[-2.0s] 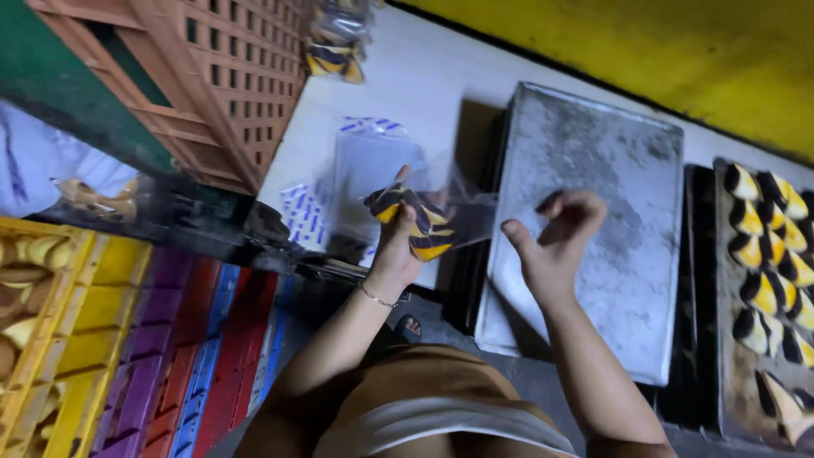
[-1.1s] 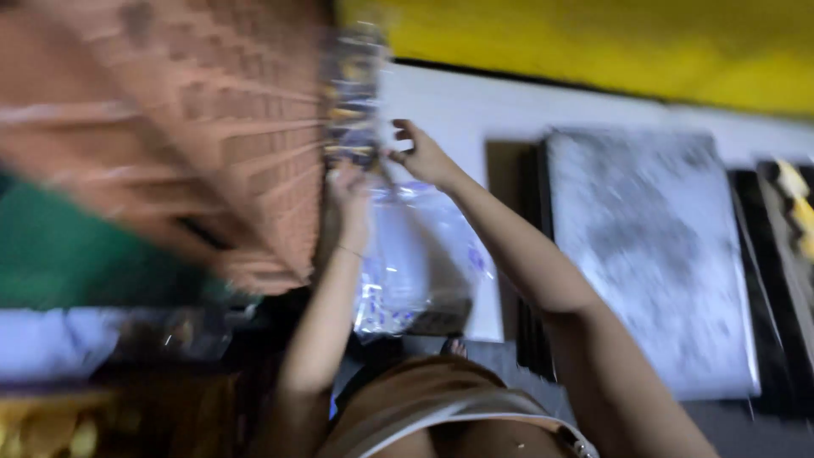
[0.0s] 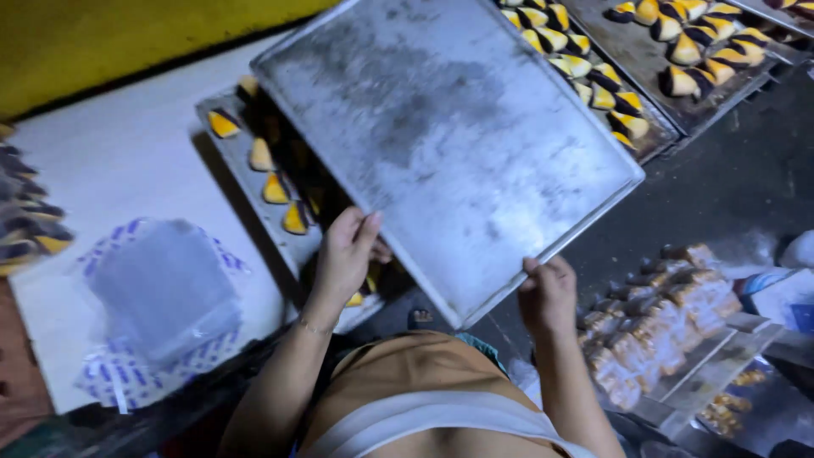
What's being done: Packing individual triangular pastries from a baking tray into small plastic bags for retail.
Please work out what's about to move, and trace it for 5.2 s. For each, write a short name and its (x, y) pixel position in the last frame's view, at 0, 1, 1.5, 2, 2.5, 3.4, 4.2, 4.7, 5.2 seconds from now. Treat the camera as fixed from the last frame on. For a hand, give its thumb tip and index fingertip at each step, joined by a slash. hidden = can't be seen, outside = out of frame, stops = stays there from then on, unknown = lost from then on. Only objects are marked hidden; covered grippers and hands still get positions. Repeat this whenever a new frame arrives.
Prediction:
empty metal baking tray: (445, 146) (555, 171) stops
stack of clear plastic bags: (163, 299) (176, 294) (231, 268) (221, 264) stops
clear pastry bag: hidden hidden hidden hidden (378, 396) (276, 447) (297, 423) (398, 393) (307, 415)
chocolate-edged triangular pastry: hidden (343, 303) (343, 303) (343, 303) (343, 303) (343, 303) (327, 312) (330, 369) (333, 423)
left hand: (376, 217)/(380, 216) (204, 311)/(190, 314) (215, 277)/(176, 270) (232, 279)/(236, 279) (374, 394)/(376, 387) (242, 450)/(261, 433) (270, 412)/(289, 395) (428, 372)/(422, 355) (318, 393)/(314, 391)
right hand: (522, 255)/(527, 260) (469, 226)/(474, 209) (323, 347)/(307, 324) (347, 351)/(329, 335) (385, 386)/(371, 364) (340, 313)/(327, 289) (335, 330)/(326, 315) (409, 406)/(402, 390) (351, 420)/(349, 416)

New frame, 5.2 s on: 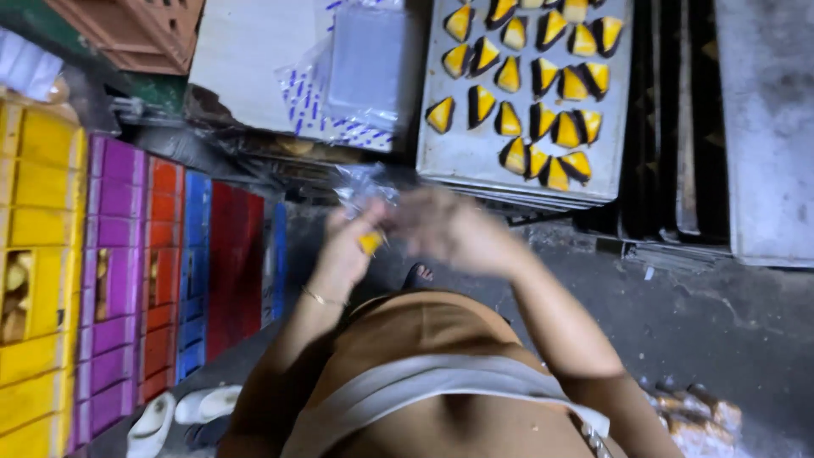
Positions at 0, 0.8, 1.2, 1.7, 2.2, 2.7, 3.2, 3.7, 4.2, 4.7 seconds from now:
clear pastry bag: (369, 206) (330, 164) (360, 173) (355, 179) (360, 241) (380, 211) (350, 143) (345, 122) (398, 134) (279, 84)
chocolate-edged triangular pastry: (369, 240) (310, 184) (348, 194) (347, 212) (359, 274) (387, 247) (354, 179) (337, 158) (394, 176) (315, 127)
chocolate-edged triangular pastry: (440, 114) (440, 114) (431, 153) (320, 154) (322, 229) (345, 199) (327, 121) (317, 94) (376, 116) (256, 75)
chocolate-edged triangular pastry: hidden hidden hidden hidden (472, 114) (472, 114) (472, 114) (484, 84) (432, 136) hidden
left hand: (380, 205)/(374, 205) (308, 132)/(318, 138) (360, 143)/(363, 144) (337, 160)/(347, 162) (335, 224)/(352, 223) (359, 190)/(374, 187) (339, 115)/(354, 126) (326, 90)/(343, 104) (390, 113)/(388, 117) (273, 58)/(293, 68)
right hand: (410, 226)/(408, 224) (461, 119)/(476, 91) (428, 163)/(444, 143) (486, 147)/(486, 122) (536, 121)/(543, 107) (495, 110)/(511, 105) (477, 91)/(492, 77) (493, 79)/(502, 67) (443, 131)/(454, 105) (302, 86)/(308, 62)

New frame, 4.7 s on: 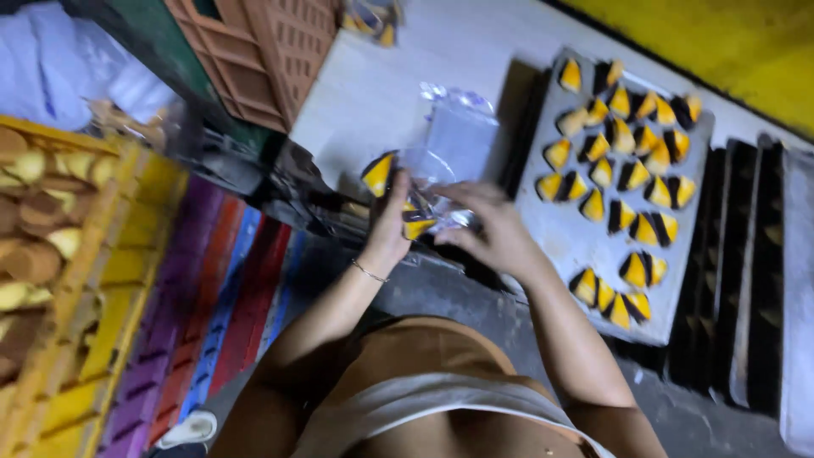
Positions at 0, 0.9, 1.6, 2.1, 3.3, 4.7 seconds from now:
clear pastry bag: (410, 197) (357, 39) stops
clear pastry bag: hidden hidden (472, 198) (534, 333) (496, 257) (551, 319)
chocolate-edged triangular pastry: hidden hidden (586, 283) (586, 283) (554, 219) hidden
left hand: (404, 167)/(412, 172) (389, 80)/(382, 72) (477, 184)/(473, 177) (531, 320)/(508, 311) (466, 222)/(487, 232) (556, 314)/(578, 300)
right hand: (445, 218)/(449, 192) (414, 43)/(423, 7) (484, 193)/(491, 176) (549, 337)/(546, 341) (551, 234)/(558, 207) (530, 311)/(525, 297)

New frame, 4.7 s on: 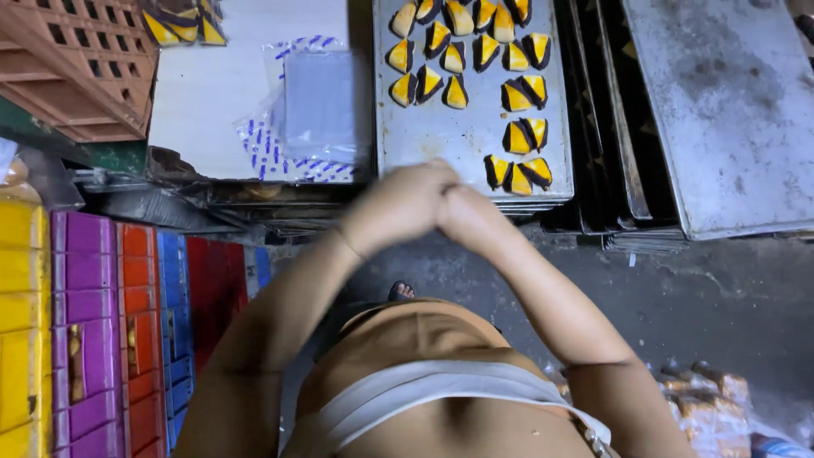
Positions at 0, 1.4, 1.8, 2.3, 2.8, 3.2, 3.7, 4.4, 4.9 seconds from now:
clear pastry bag: (439, 210) (325, 158) (328, 185) (349, 206) (395, 198) (342, 164) (314, 131) (238, 90) (185, 51)
chocolate-edged triangular pastry: hidden (313, 186) (322, 219) (357, 240) (386, 227) (330, 193) (304, 160) (270, 130) hidden
chocolate-edged triangular pastry: hidden (451, 148) (451, 148) (483, 148) (372, 177) (320, 146) (305, 115) (250, 98) hidden
chocolate-edged triangular pastry: hidden hidden hidden hidden hidden (475, 130) (500, 126) hidden hidden
left hand: (433, 201)/(454, 180) (320, 142)/(328, 148) (315, 161)/(330, 166) (345, 183)/(366, 179) (386, 181)/(394, 181) (331, 140)/(338, 150) (299, 101)/(324, 112) (256, 76)/(263, 83) (163, 44)/(189, 48)
right hand: (421, 212)/(412, 201) (456, 112)/(461, 106) (453, 120)/(469, 92) (469, 165)/(488, 134) (442, 178)/(447, 159) (493, 120)/(499, 115) (490, 128)/(515, 112) (242, 83)/(230, 60) (192, 15)/(203, 23)

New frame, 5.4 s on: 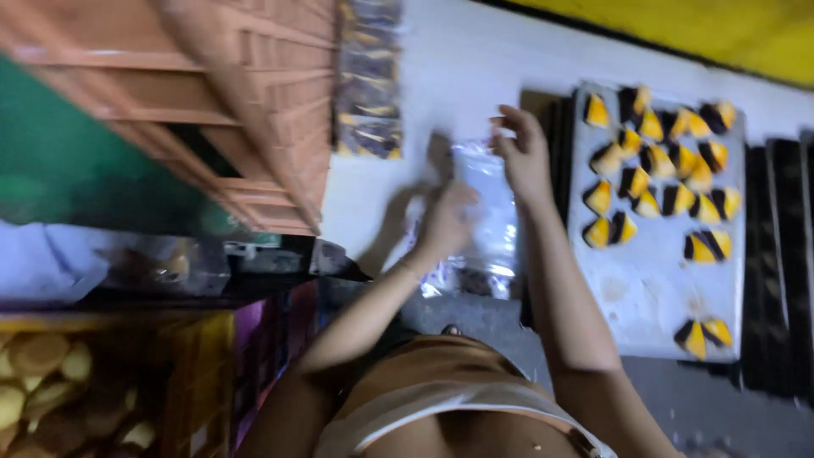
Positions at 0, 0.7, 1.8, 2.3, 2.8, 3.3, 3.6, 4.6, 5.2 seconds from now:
clear pastry bag: hidden (566, 298) (577, 397) (607, 398) (610, 338) (631, 383) (649, 402) (558, 372) (551, 335)
chocolate-edged triangular pastry: hidden hidden (626, 271) (626, 271) (630, 279) (587, 376) (598, 389) (543, 381) (523, 342)
chocolate-edged triangular pastry: hidden (695, 340) (695, 340) (695, 340) (695, 340) (695, 340) (695, 340) (678, 325) (517, 310)
left hand: (466, 206)/(470, 203) (559, 276)/(546, 267) (544, 373)/(566, 374) (569, 365)/(595, 363) (590, 304)/(595, 304) (642, 363)/(636, 354) (651, 386)/(639, 374) (574, 355)/(568, 340) (559, 321)/(544, 311)
right hand: (491, 132)/(499, 113) (552, 249)/(550, 246) (662, 270)/(686, 259) (658, 266)/(698, 255) (643, 307)/(657, 284) (637, 405)/(643, 398) (657, 440)/(655, 424) (687, 339)/(707, 328) (593, 329)/(591, 312)

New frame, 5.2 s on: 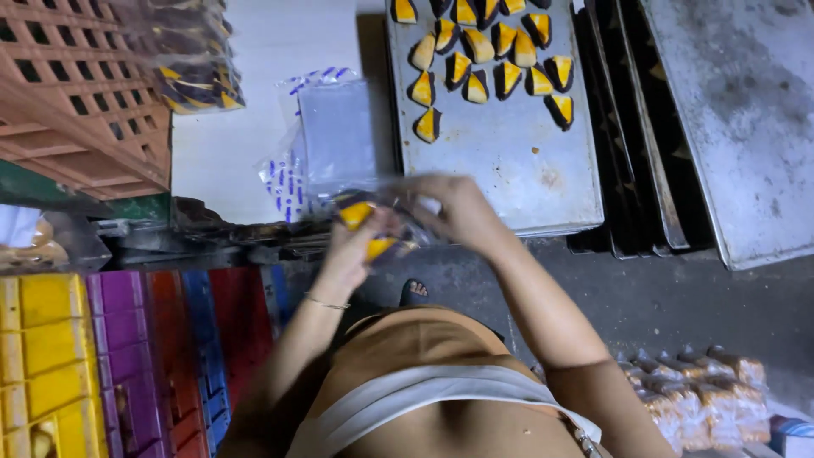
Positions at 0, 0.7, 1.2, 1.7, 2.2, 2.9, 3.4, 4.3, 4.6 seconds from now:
clear pastry bag: (375, 223) (322, 211) (335, 205) (361, 193) (284, 175) (198, 123) (207, 117) stops
clear pastry bag: hidden hidden hidden hidden hidden hidden hidden (333, 179) (407, 200)
chocolate-edged triangular pastry: (379, 247) (321, 237) (334, 232) (361, 225) hidden hidden hidden hidden hidden
chocolate-edged triangular pastry: (355, 212) (291, 194) (304, 189) (340, 183) (275, 165) hidden hidden hidden hidden
chocolate-edged triangular pastry: (427, 125) (427, 125) (432, 137) (384, 190) hidden hidden hidden hidden hidden
left hand: (388, 211)/(384, 208) (316, 188)/(324, 194) (326, 184)/(337, 188) (361, 181)/(359, 177) (285, 144)/(304, 154) (177, 122)/(190, 125) (353, 164)/(341, 143) (344, 162)/(341, 162) (416, 194)/(410, 192)
right hand: (401, 203)/(392, 186) (496, 102)/(504, 91) (448, 157)/(438, 130) (401, 179)/(412, 160) (299, 190)/(299, 173) (206, 97)/(216, 99) (308, 67)/(304, 42) (402, 168)/(398, 162) (422, 187)/(418, 181)

